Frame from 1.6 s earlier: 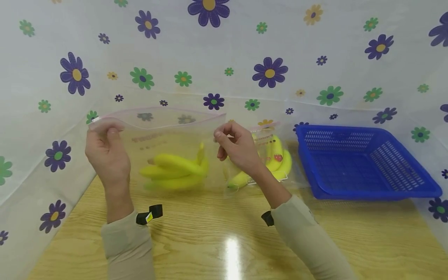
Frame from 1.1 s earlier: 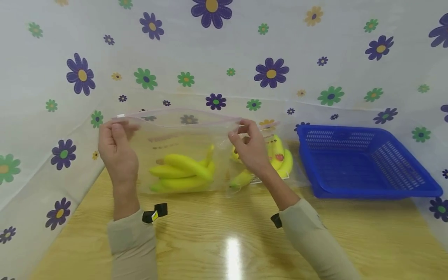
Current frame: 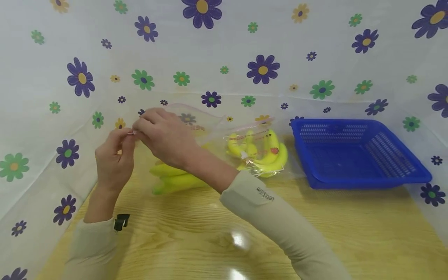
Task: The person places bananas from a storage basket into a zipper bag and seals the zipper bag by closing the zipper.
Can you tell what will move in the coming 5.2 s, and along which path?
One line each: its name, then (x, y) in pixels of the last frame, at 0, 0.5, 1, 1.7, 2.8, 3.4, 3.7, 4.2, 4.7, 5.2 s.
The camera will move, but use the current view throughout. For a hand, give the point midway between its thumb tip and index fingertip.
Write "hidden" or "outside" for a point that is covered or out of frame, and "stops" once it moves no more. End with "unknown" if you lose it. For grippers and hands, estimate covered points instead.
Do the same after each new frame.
clear zipper bag of bananas: (176, 170) (175, 169) (175, 171) (173, 164) (175, 160) (175, 159) (174, 161) (173, 162) (173, 161) (173, 166)
left hand: (132, 133) (136, 136) (134, 135) (123, 132) (114, 132) (113, 132) (111, 133) (107, 134) (107, 132) (117, 136)
right hand: (135, 133) (141, 135) (144, 135) (149, 132) (174, 123) (193, 120) (201, 119) (214, 118) (218, 119) (207, 143)

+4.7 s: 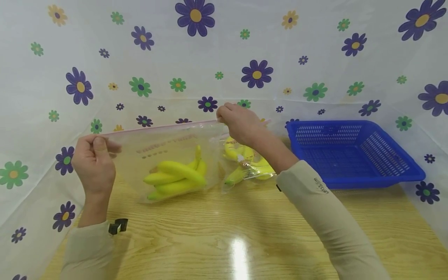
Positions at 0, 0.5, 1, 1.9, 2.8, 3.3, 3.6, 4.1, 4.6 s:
clear zipper bag of bananas: (169, 165) (170, 170) (173, 169) (196, 141) (188, 165) (183, 159) (184, 164) (180, 159) (178, 157)
left hand: (104, 138) (114, 141) (141, 143) (200, 152) (168, 171) (165, 169) (163, 173) (152, 158) (158, 147)
right hand: (213, 122) (203, 146) (174, 183) (190, 163) (198, 155) (202, 160) (203, 162) (197, 160) (189, 159)

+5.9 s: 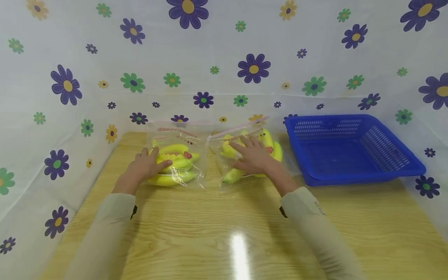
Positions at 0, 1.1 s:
left hand: (162, 153) (178, 156)
right hand: (224, 152) (246, 158)

